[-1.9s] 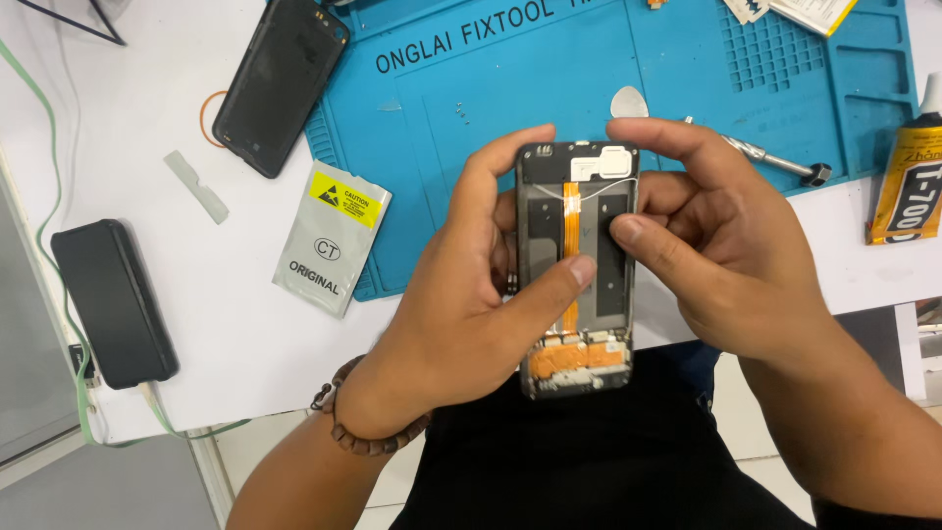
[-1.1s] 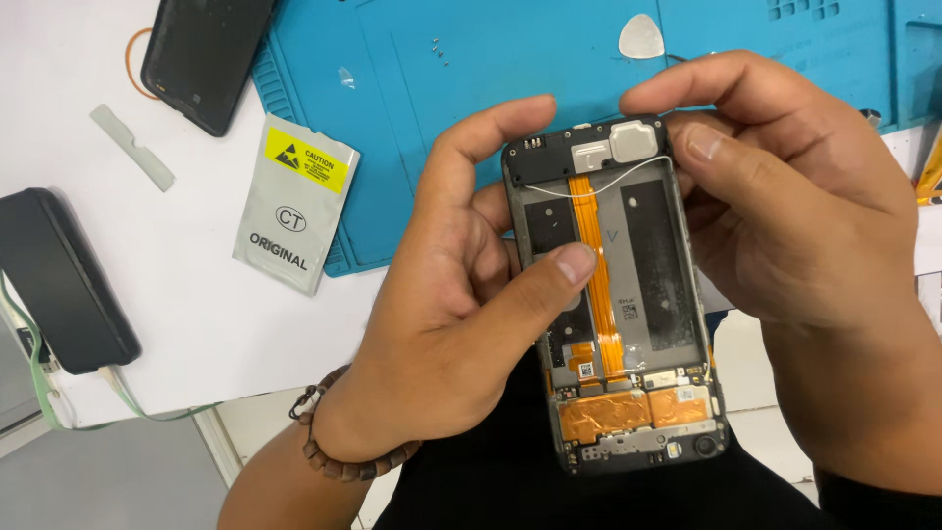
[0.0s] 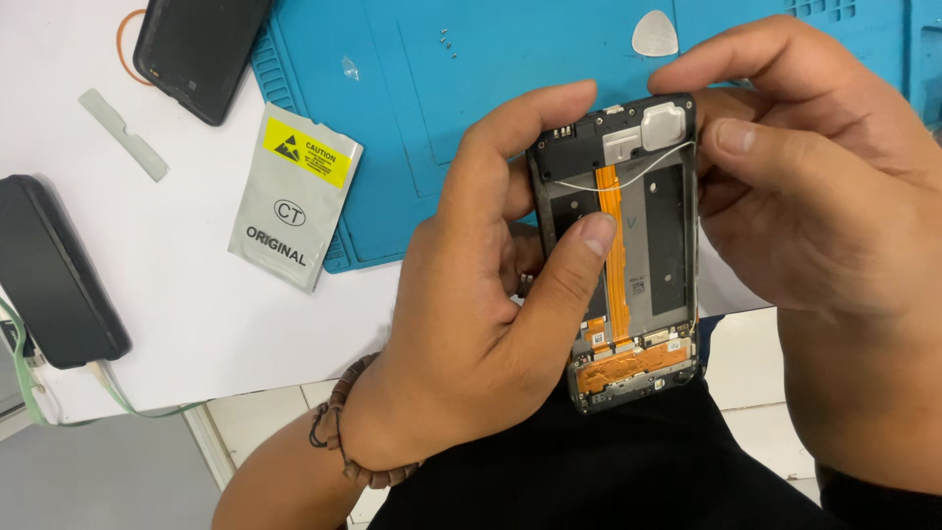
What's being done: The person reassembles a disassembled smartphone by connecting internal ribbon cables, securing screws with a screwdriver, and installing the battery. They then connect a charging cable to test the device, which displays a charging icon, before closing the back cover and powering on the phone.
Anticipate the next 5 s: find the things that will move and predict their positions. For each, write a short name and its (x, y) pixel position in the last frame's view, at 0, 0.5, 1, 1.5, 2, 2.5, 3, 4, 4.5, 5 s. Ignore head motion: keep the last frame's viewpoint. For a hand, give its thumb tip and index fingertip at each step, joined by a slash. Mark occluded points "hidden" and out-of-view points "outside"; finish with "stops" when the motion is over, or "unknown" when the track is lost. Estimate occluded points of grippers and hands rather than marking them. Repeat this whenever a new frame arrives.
left hand: (598, 225)/(581, 99) (596, 223)/(586, 104) (608, 188)/(589, 107) (619, 216)/(608, 97) (607, 220)/(603, 98) (609, 227)/(607, 93) (613, 224)/(608, 90) (596, 180)/(628, 92) (588, 191)/(625, 81) (585, 200)/(620, 77)
right hand: (727, 136)/(666, 79) (698, 135)/(669, 82) (681, 132)/(675, 83) (668, 142)/(678, 89) (647, 143)/(653, 97) (639, 149)/(659, 106) (637, 155)/(658, 100) (633, 145)/(648, 100) (625, 148)/(658, 109) (623, 142)/(662, 110)

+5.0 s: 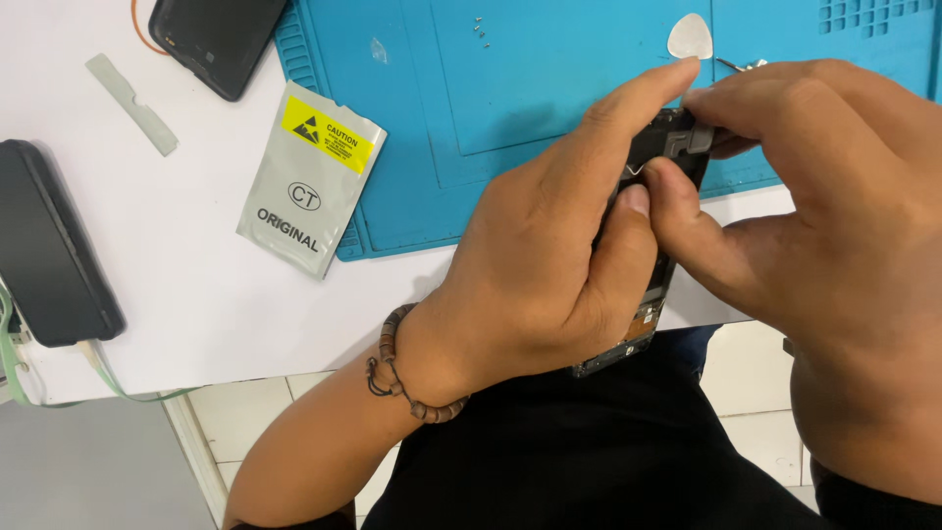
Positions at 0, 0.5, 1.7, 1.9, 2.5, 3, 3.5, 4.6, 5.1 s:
opened smartphone with orange ribbon cable: (656, 247) (651, 242) (637, 237) (634, 236) (629, 220) (631, 219) (636, 228) (647, 233) (654, 237)
left hand: (628, 198)/(678, 74) (616, 212)/(665, 54) (605, 194)/(649, 56) (603, 176)/(646, 53) (589, 156)/(625, 71) (598, 168)/(630, 65) (603, 177)/(640, 72) (606, 190)/(619, 62) (618, 217)/(619, 71)
right hand: (662, 143)/(705, 113) (653, 138)/(698, 111) (635, 129)/(675, 89) (646, 132)/(672, 91) (656, 132)/(695, 90) (662, 133)/(700, 95) (669, 143)/(713, 99) (667, 147)/(712, 90) (640, 155)/(683, 103)

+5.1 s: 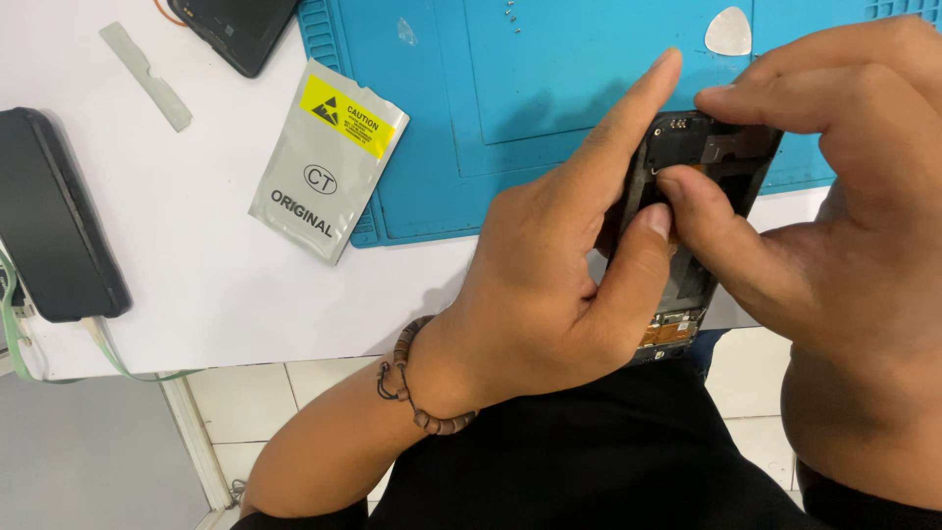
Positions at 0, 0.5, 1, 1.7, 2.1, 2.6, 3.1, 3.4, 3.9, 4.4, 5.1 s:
opened smartphone with orange ribbon cable: (686, 238) (676, 242) (649, 226) (644, 224) (652, 221) (648, 214) (660, 216) (657, 226) (656, 232) (660, 235) (663, 222)
left hand: (653, 216)/(664, 64) (634, 235)/(669, 95) (604, 182)/(625, 57) (603, 177)/(623, 46) (604, 177)/(627, 47) (599, 160)/(647, 94) (613, 172)/(663, 83) (622, 185)/(660, 82) (622, 186)/(652, 70) (632, 197)/(664, 81) (634, 216)/(669, 81)
right hand: (674, 153)/(724, 100) (668, 151)/(722, 113) (724, 165)/(742, 55) (720, 208)/(726, 141) (725, 202)/(725, 143) (717, 204)/(738, 143) (729, 190)/(772, 72) (671, 144)/(717, 78) (695, 163)/(719, 106) (664, 165)/(702, 119) (663, 151)/(691, 115)

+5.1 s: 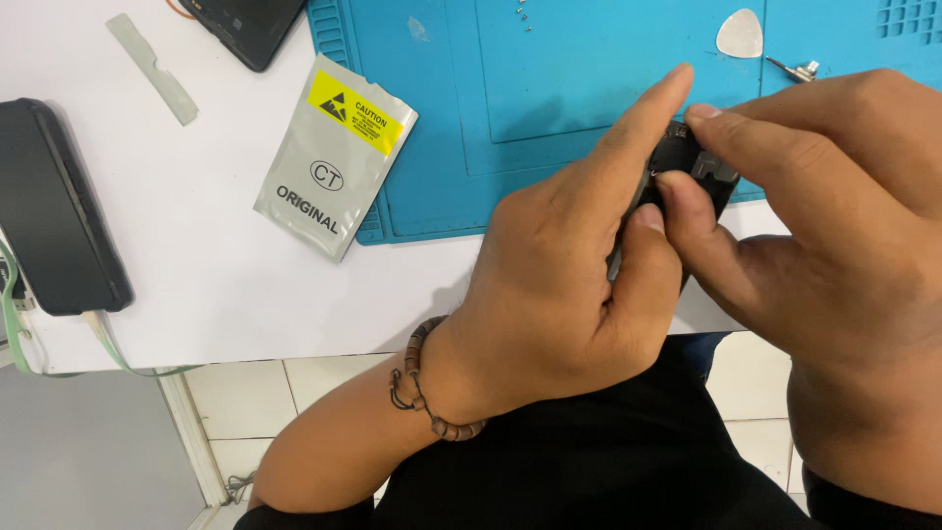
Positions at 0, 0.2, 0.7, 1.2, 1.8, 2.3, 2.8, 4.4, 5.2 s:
opened smartphone with orange ribbon cable: (670, 224) (668, 228) (672, 277) (671, 262) (675, 257) (670, 244) (651, 201) (601, 168) (601, 168)
silver precision screwdriver: (861, 99) (861, 99) (861, 99) (861, 99) (861, 99) hidden hidden (907, 123) (941, 103)
left hand: (640, 217)/(679, 82) (641, 224)/(673, 85) (637, 257)/(653, 80) (647, 256)/(651, 89) (645, 256)/(660, 101) (643, 183)/(704, 141) (640, 192)/(660, 72) (487, 10)/(494, 56) (576, 42)/(580, 58)
right hand: (671, 153)/(699, 116) (673, 159)/(698, 123) (665, 178)/(684, 122) (684, 182)/(701, 113) (676, 174)/(704, 125) (663, 184)/(710, 133) (706, 143)/(728, 114) (939, 121)/(923, 102) outside

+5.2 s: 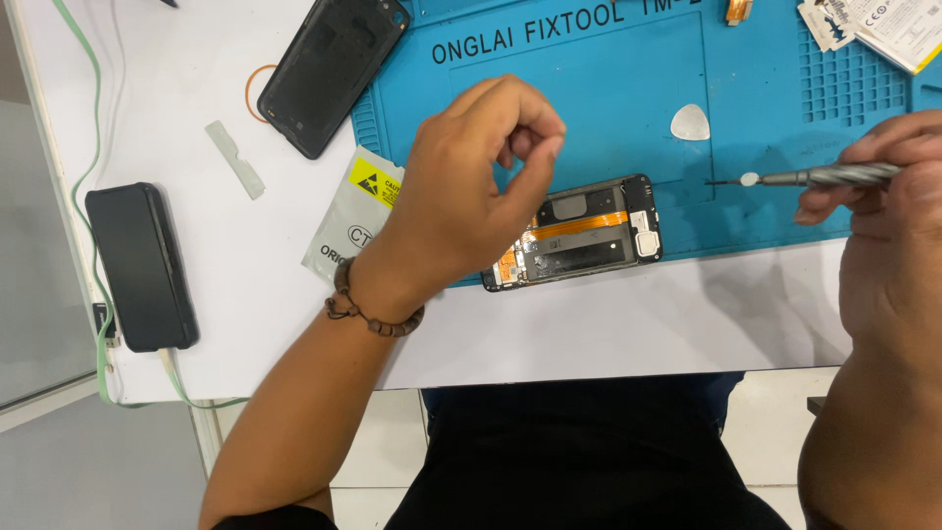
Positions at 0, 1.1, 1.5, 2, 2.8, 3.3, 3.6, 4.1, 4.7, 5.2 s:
silver precision screwdriver: (854, 174) (784, 226) (781, 224) (820, 143) (728, 151) (706, 154) (698, 152) (696, 151) (820, 161) (857, 205)
left hand: (545, 141)/(549, 152) (585, 227)/(566, 165) (583, 216)/(564, 166) (628, 236)/(606, 178) (623, 274)/(624, 197) (622, 273)/(623, 199) (619, 275)/(619, 200) (528, 165)/(530, 122) (490, 106)/(504, 122) (599, 208)/(585, 185)
right hand: (920, 166)/(877, 155) (758, 226)/(882, 184) (752, 229)/(864, 190) (768, 129)/(780, 122) (644, 170)/(718, 125) (652, 138)/(713, 139) (625, 147)/(710, 138) (640, 149)/(699, 127) (756, 143)/(834, 113) (841, 193)/(868, 180)

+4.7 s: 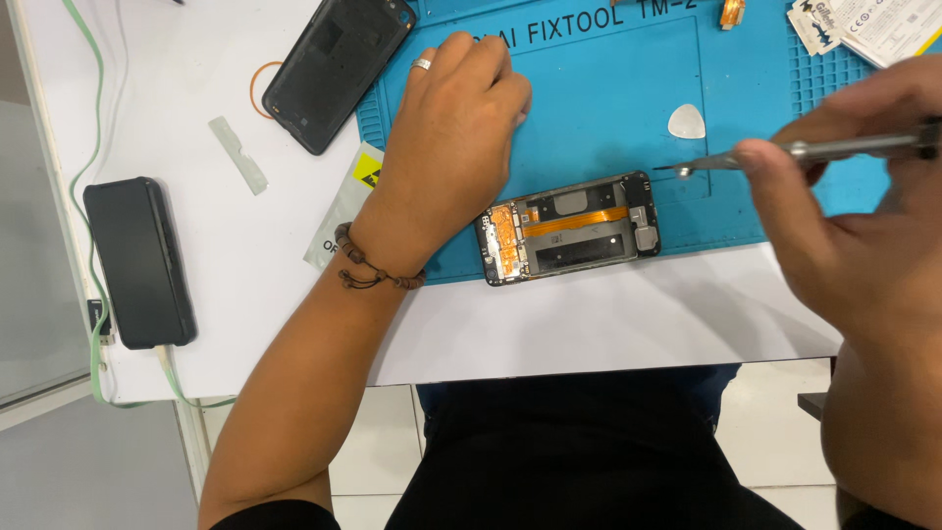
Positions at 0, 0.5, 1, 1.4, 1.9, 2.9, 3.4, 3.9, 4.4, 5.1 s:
silver precision screwdriver: (810, 152) (841, 195) (800, 216) (787, 216) (726, 141) (705, 194) (690, 183) (681, 178) (694, 176) (713, 167)
left hand: (492, 102)/(506, 118) (601, 196)/(587, 174) (599, 227)/(581, 174) (594, 211)/(570, 170) (559, 179)/(507, 84) (602, 275)/(599, 192) (567, 194)/(560, 148) (503, 114)/(496, 123) (501, 121)/(494, 128) (583, 222)/(563, 179)
right hand: (748, 138)/(821, 108) (828, 185)/(853, 172) (756, 215)/(874, 191) (727, 217)/(811, 206) (674, 139)/(786, 116) (617, 213)/(706, 178) (612, 193)/(703, 169) (622, 183)/(683, 152) (634, 183)/(697, 148) (662, 187)/(700, 140)

